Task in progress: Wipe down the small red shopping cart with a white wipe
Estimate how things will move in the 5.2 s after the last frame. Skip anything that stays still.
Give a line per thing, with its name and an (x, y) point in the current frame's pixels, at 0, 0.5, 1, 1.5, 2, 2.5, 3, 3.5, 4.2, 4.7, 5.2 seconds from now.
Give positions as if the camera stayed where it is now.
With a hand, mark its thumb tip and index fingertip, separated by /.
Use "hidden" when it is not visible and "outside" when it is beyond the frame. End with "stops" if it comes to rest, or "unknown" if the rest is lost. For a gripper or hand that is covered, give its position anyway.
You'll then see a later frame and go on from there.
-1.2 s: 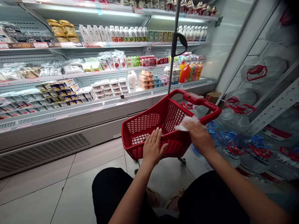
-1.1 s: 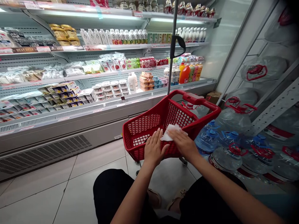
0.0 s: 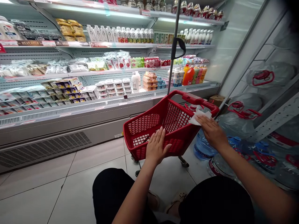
small red shopping cart: (166, 128) (166, 123) (169, 124) (167, 123) (166, 123) (166, 124) (167, 122) (170, 121) (170, 122) (171, 125) (172, 126)
white wipe: (199, 118) (168, 132) (191, 118) (159, 140) (173, 125) (175, 140) (172, 146) (183, 145) (197, 145) (209, 141) (185, 134)
left hand: (171, 145)/(166, 130) (156, 146)/(152, 134) (149, 146)/(147, 134) (160, 151)/(152, 136) (154, 149)/(151, 133) (160, 153)/(158, 138) (159, 147)/(159, 134) (167, 152)/(166, 130) (181, 152)/(176, 133) (162, 136)/(163, 124) (158, 135)/(159, 122)
right hand: (202, 128)/(195, 118) (175, 139)/(167, 129) (195, 126)/(188, 117) (162, 150)/(152, 142) (177, 132)/(170, 124) (180, 150)/(171, 141) (176, 156)/(168, 145) (184, 155)/(181, 144) (196, 156)/(196, 144) (207, 147)/(205, 138) (184, 144)/(183, 132)

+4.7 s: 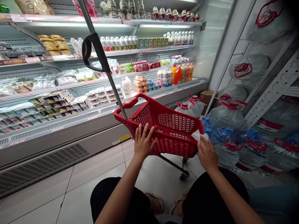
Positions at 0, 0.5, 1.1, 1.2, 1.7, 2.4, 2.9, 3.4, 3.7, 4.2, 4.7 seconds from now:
small red shopping cart: (161, 126) (161, 127) (162, 128) (162, 127) (161, 126) (161, 127) (165, 127) (162, 127) (159, 128) (158, 133) (157, 125)
white wipe: (199, 136) (176, 133) (149, 123) (146, 122) (181, 128) (189, 131) (161, 129) (192, 134) (176, 144) (192, 146) (170, 150)
left hand: (154, 139)/(153, 126) (149, 138)/(149, 125) (144, 135)/(148, 125) (142, 135)/(147, 124) (145, 134)/(148, 124) (145, 136)/(147, 125) (152, 139)/(155, 126) (155, 142)/(159, 128) (150, 137)/(149, 126) (151, 144)/(151, 134) (163, 146)/(161, 138)
right hand: (198, 143)/(196, 134) (176, 143)/(173, 132) (146, 134)/(142, 125) (143, 133)/(138, 125) (180, 133)/(177, 126) (189, 138)/(185, 129) (164, 137)/(158, 127) (192, 141)/(189, 135) (180, 152)/(173, 141) (196, 154)/(187, 147) (175, 158)/(168, 149)

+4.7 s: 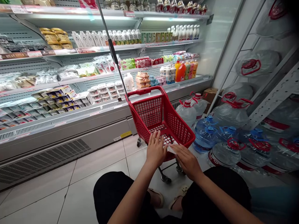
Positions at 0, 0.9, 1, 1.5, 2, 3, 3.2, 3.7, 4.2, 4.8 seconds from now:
small red shopping cart: (159, 122) (154, 126) (155, 125) (155, 125) (158, 127) (161, 127) (162, 128) (161, 128) (162, 128) (164, 127)
white wipe: (172, 147) (165, 152) (166, 137) (150, 141) (171, 125) (166, 133) (180, 128) (204, 114) (172, 131) (195, 113)
left hand: (165, 144)/(163, 136) (159, 154)/(156, 140) (155, 153)/(153, 139) (150, 146)/(144, 133) (141, 142)/(134, 133) (163, 145)/(160, 132) (158, 146)/(156, 133) (153, 144)/(151, 133) (155, 146)/(153, 134) (164, 146)/(161, 133)
right hand: (177, 156)/(170, 146) (174, 152)/(163, 149) (174, 140)/(164, 137) (156, 148)/(146, 144) (177, 131)/(167, 124) (173, 137)/(162, 130) (189, 130)/(177, 124) (208, 119)/(201, 110) (180, 137)/(168, 129) (197, 119)/(192, 110)

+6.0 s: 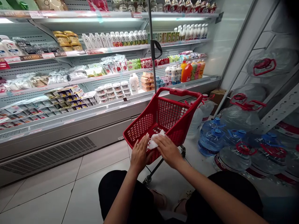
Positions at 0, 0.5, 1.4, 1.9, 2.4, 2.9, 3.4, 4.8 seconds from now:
small red shopping cart: (162, 124) (166, 122) (172, 123) (175, 123) (174, 122) (174, 121) (176, 121) (169, 124)
white wipe: (156, 139) (173, 126) (187, 142) (181, 145) (173, 147) (171, 150) (168, 145) (164, 131)
left hand: (152, 150)/(149, 137) (163, 144)/(160, 131) (167, 150)/(163, 137) (177, 158)/(183, 144) (172, 157)/(182, 150) (167, 155)/(172, 145) (170, 152)/(173, 142) (164, 137)/(169, 131)
right hand: (159, 146)/(153, 137) (172, 132)/(170, 123) (189, 152)/(184, 142) (179, 163)/(179, 146) (183, 144)/(183, 130) (173, 139)/(172, 127) (174, 141)/(174, 129) (178, 135)/(177, 124)

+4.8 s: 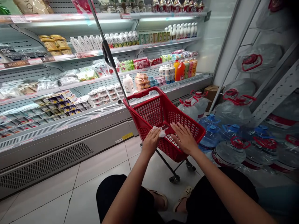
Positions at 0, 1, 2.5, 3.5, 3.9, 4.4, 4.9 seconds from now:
white wipe: (159, 132) (162, 133) (144, 125) (149, 133) (153, 134) (159, 148) (156, 148)
left hand: (160, 138)/(164, 131) (160, 139)/(165, 131) (147, 131)/(151, 124) (151, 137)/(154, 129) (155, 137)/(157, 130) (159, 155)/(164, 146) (161, 153)/(165, 146)
right hand: (173, 135)/(172, 124) (173, 131)/(172, 121) (173, 129)/(171, 125) (159, 141)/(157, 134) (166, 146)/(162, 139) (164, 143)/(161, 136) (159, 144)/(155, 135)

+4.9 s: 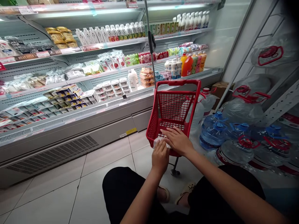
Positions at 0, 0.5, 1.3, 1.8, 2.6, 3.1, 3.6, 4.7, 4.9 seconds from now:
small red shopping cart: (172, 117) (177, 118) (184, 120) (180, 123) (181, 125) (184, 125) (189, 125) (191, 121) (192, 119)
white wipe: (160, 143) (148, 139) (152, 147) (141, 140) (166, 132) (165, 132) (160, 135) (153, 135) (148, 137)
left hand: (165, 148)/(169, 141) (152, 144)/(155, 136) (156, 151)/(159, 141) (146, 145)/(148, 134) (174, 138)/(176, 127) (172, 136)/(174, 125) (167, 139)/(172, 129) (158, 139)/(161, 130) (149, 141)/(152, 134)
right hand: (164, 139)/(159, 131) (167, 132)/(163, 125) (166, 132)/(164, 125) (173, 126)/(172, 120) (177, 126)/(173, 118) (191, 127)/(188, 113) (196, 140)/(198, 121) (190, 140)/(185, 125) (192, 137)/(187, 122)

